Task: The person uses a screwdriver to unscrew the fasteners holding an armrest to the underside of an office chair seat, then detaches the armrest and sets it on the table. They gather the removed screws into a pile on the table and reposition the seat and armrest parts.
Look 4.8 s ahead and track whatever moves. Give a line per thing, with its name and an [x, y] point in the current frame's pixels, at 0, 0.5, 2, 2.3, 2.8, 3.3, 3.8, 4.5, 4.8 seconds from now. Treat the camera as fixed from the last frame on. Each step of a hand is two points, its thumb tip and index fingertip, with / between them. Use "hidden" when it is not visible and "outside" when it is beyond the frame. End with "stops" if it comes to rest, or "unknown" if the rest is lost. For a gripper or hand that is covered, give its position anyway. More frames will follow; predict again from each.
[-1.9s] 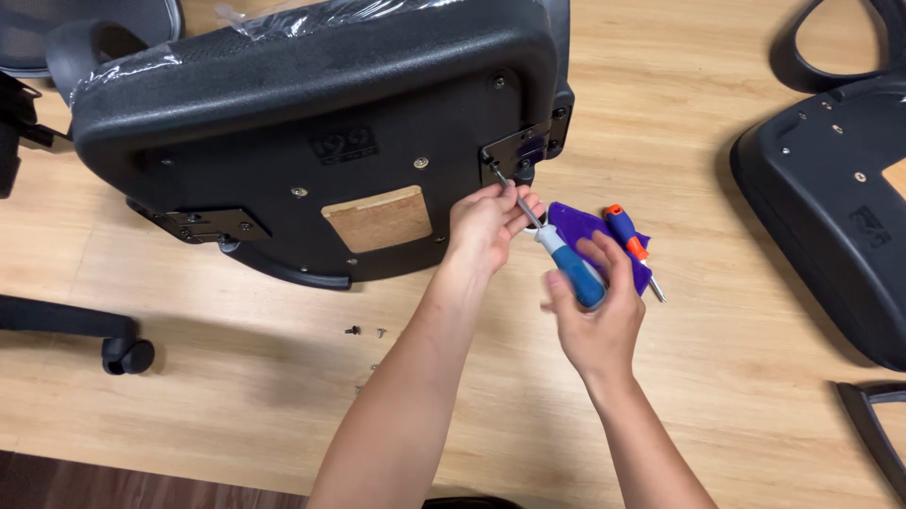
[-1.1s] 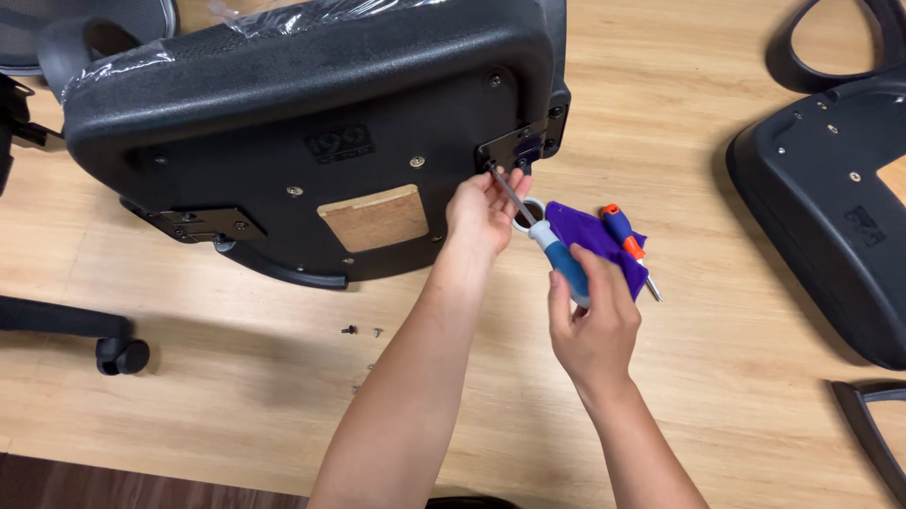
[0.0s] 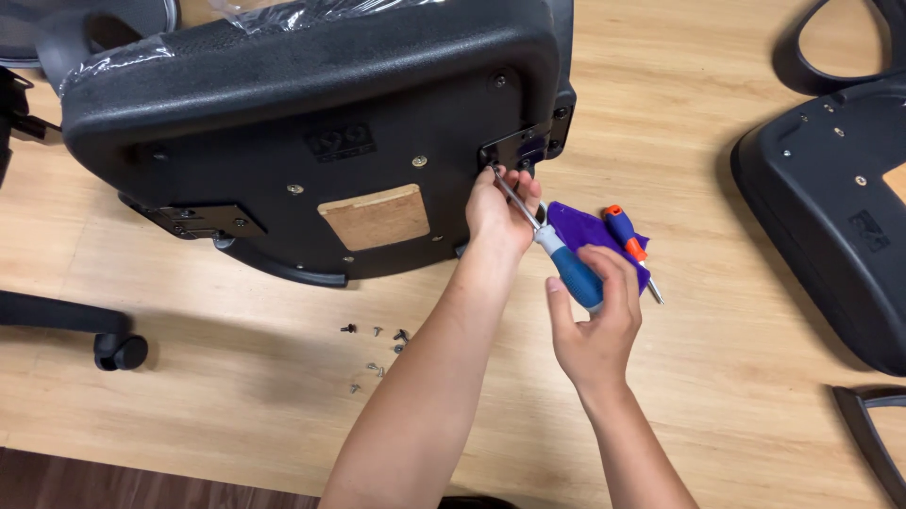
blue and grey screwdriver: [555, 247] [501, 312] [573, 239] [571, 234] [575, 233] [568, 232] [566, 237] [577, 229] [567, 239]
left hand: [488, 168]/[505, 171] [409, 259]/[417, 265] [547, 193]/[553, 197] [545, 188]/[552, 193] [548, 188]/[555, 192] [519, 152]/[528, 168] [517, 157]/[528, 168] [539, 157]/[544, 177] [536, 178]/[539, 178]
right hand: [552, 282]/[577, 258] [515, 327]/[528, 310] [590, 255]/[587, 245] [591, 251]/[586, 242] [599, 248]/[588, 244] [568, 267]/[574, 245] [609, 253]/[576, 253] [581, 255]/[616, 221] [591, 265]/[615, 240]

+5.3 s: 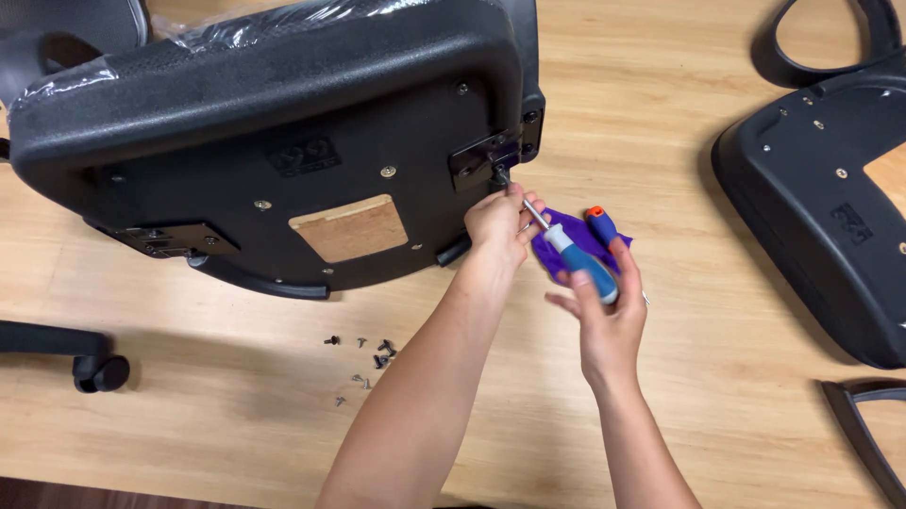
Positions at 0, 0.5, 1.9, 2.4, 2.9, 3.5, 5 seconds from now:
blue and grey screwdriver: [562, 245] [557, 249] [412, 377] [509, 307] [550, 226] [551, 218] [560, 203]
small black screw: [500, 171] [500, 171] [342, 362] [350, 353] stops
left hand: [517, 184]/[523, 190] [514, 189]/[526, 191] [346, 368]/[337, 359] [461, 255]/[468, 257] [522, 167]/[526, 162] [520, 156]/[520, 156] [517, 148]/[529, 150]
right hand: [568, 275]/[612, 232] [574, 274]/[597, 244] [423, 399]/[430, 380] [519, 329]/[520, 317] [569, 245]/[557, 239] [599, 229]/[555, 236] [629, 218]/[586, 217]

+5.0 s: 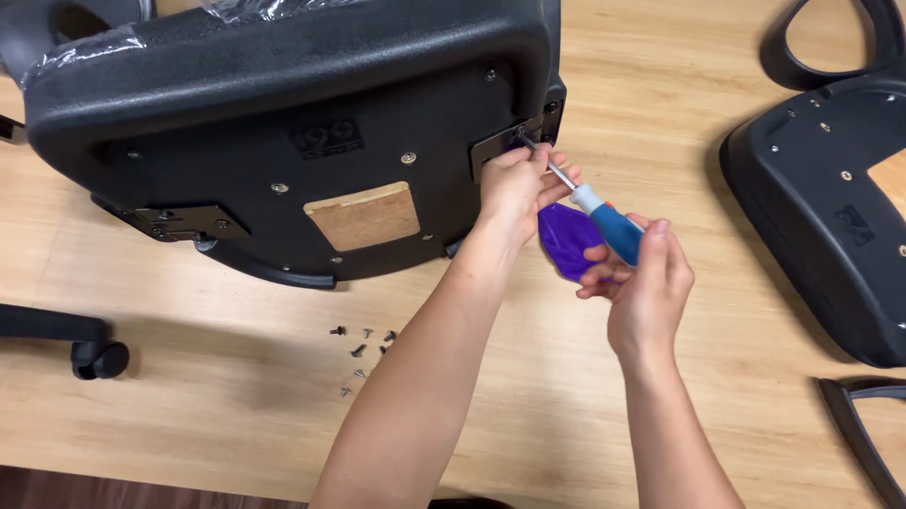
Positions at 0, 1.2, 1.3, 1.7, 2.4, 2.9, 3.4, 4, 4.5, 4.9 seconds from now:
blue and grey screwdriver: [592, 205] [580, 206] [586, 195] [580, 207] [576, 204] [569, 213] [572, 213] [569, 224] [359, 285] [359, 285]
black chair seat with wooden patch: [320, 146] [320, 146] [320, 146] [320, 146] [320, 146] [320, 146] [320, 146] [320, 146] [382, 3] [367, 19]
black loop armrest with bracket: [548, 116] [548, 116] [548, 116] [548, 116] [548, 116] [548, 116] [548, 116] [548, 116] [599, 79] [593, 77]
left hand: [541, 147]/[553, 150] [543, 136]/[558, 138] [543, 131]/[562, 137] [549, 143]/[551, 157] [541, 146]/[553, 151] [547, 152]/[560, 150] [544, 153]/[553, 150] [556, 165]/[552, 152] [417, 97]/[381, 80] [405, 138]/[372, 122]
right hand: [664, 222]/[616, 219] [613, 226]/[596, 218] [599, 224]/[612, 200] [632, 225]/[610, 222] [611, 228]/[603, 216] [602, 238]/[597, 222] [606, 234]/[602, 222] [585, 240]/[593, 224] [593, 155]/[601, 113] [581, 148]/[578, 139]

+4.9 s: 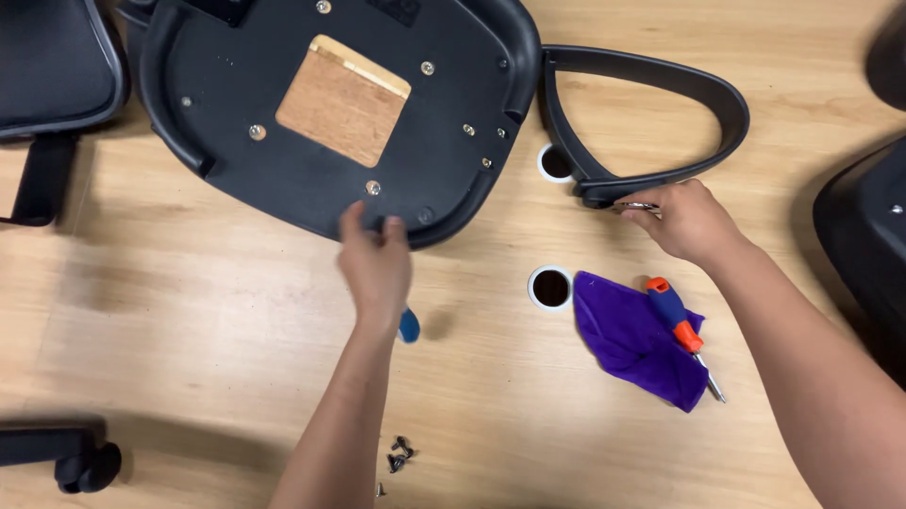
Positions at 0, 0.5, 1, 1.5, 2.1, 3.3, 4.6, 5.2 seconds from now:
blue and grey screwdriver: [405, 318] [405, 318] [405, 318] [405, 318] [405, 318] [336, 294] [286, 211] [298, 208]
black chair seat with wooden patch: [343, 93] [336, 99] [323, 152] [311, 230] [296, 322] [328, 335] stops
black loop armrest with bracket: [640, 124] [625, 133] [581, 311] outside [611, 508] outside stops
left hand: [401, 224]/[363, 203] [329, 213]/[298, 216] [338, 282]/[302, 287] [286, 373]/[256, 365] [240, 473]/[211, 456] [85, 386]/[81, 358] [132, 318]/[144, 286] [142, 300]/[157, 284]
right hand: [625, 217]/[620, 203] [611, 223]/[607, 209] [542, 388]/[548, 376] outside outside/[549, 501] outside/[120, 474] outside/[59, 249] outside/[103, 253]

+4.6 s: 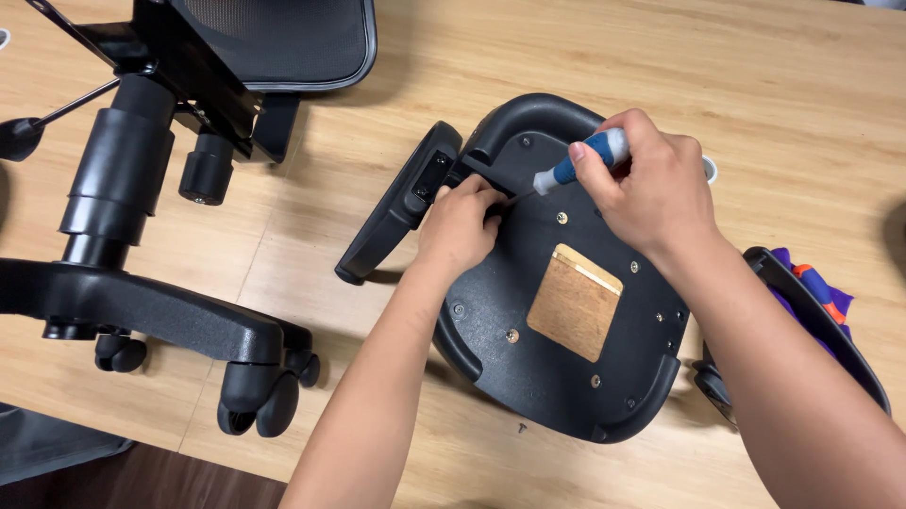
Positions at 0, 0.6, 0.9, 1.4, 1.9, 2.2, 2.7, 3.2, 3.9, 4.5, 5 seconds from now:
blue and grey screwdriver: [562, 171] [571, 170] [570, 166] [560, 169] [564, 169] [556, 152] [556, 157] [554, 148] [573, 135] [526, 156] [524, 156]
left hand: [492, 222]/[504, 200] [496, 211]/[505, 202] [498, 211]/[506, 203] [513, 212]/[498, 204] [543, 208]/[513, 192] [536, 185]/[529, 169] [528, 186]/[538, 165] [532, 183]/[537, 167] [504, 184]/[490, 175] [442, 205]/[463, 186] [453, 215]/[465, 191]
right hand: [581, 148]/[603, 141] [585, 140]/[619, 148] [570, 141]/[621, 154] [539, 164]/[552, 121] [555, 146]/[570, 101] [546, 161]/[541, 100] [565, 156]/[544, 109] [565, 142]/[554, 88] [573, 109]/[599, 84] [507, 132]/[533, 120] [500, 132]/[529, 118]

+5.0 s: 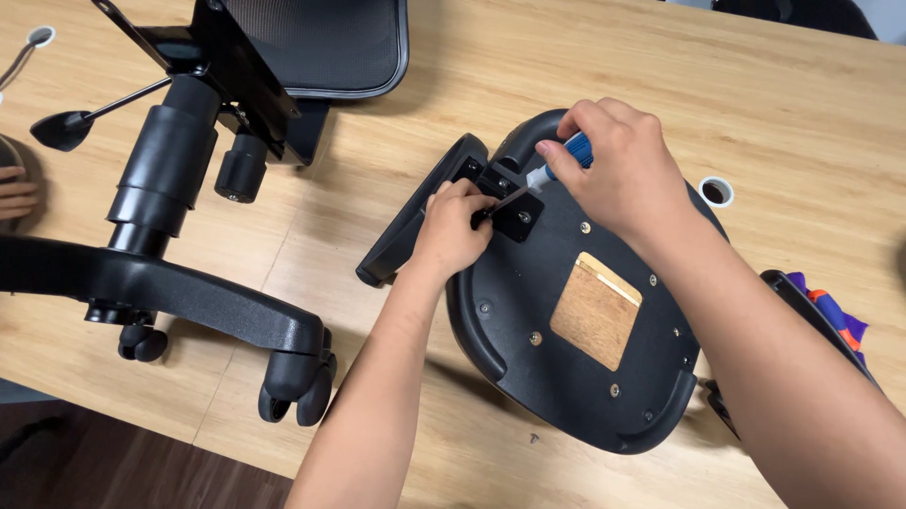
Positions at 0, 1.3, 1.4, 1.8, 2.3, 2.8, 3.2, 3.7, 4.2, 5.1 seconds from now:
blue and grey screwdriver: [545, 173] [527, 160] [524, 157] [527, 155] [530, 158] [563, 142] [565, 144] [561, 149] [562, 148] [544, 136]
left hand: [483, 226]/[496, 204] [519, 198]/[501, 184] [518, 200]/[505, 175] [520, 202]/[507, 174] [517, 199]/[518, 185] [495, 224]/[492, 195] [502, 181]/[486, 182] [463, 151]/[474, 147] [530, 168]/[543, 151] [534, 172]/[526, 160]
right hand: [541, 149]/[570, 137] [517, 145]/[541, 117] [524, 145]/[537, 122] [527, 143]/[544, 112] [531, 146]/[530, 99] [559, 108]/[581, 79] [567, 115]/[590, 102] [563, 121]/[584, 114] [574, 105]/[596, 108] [537, 116]/[572, 102]

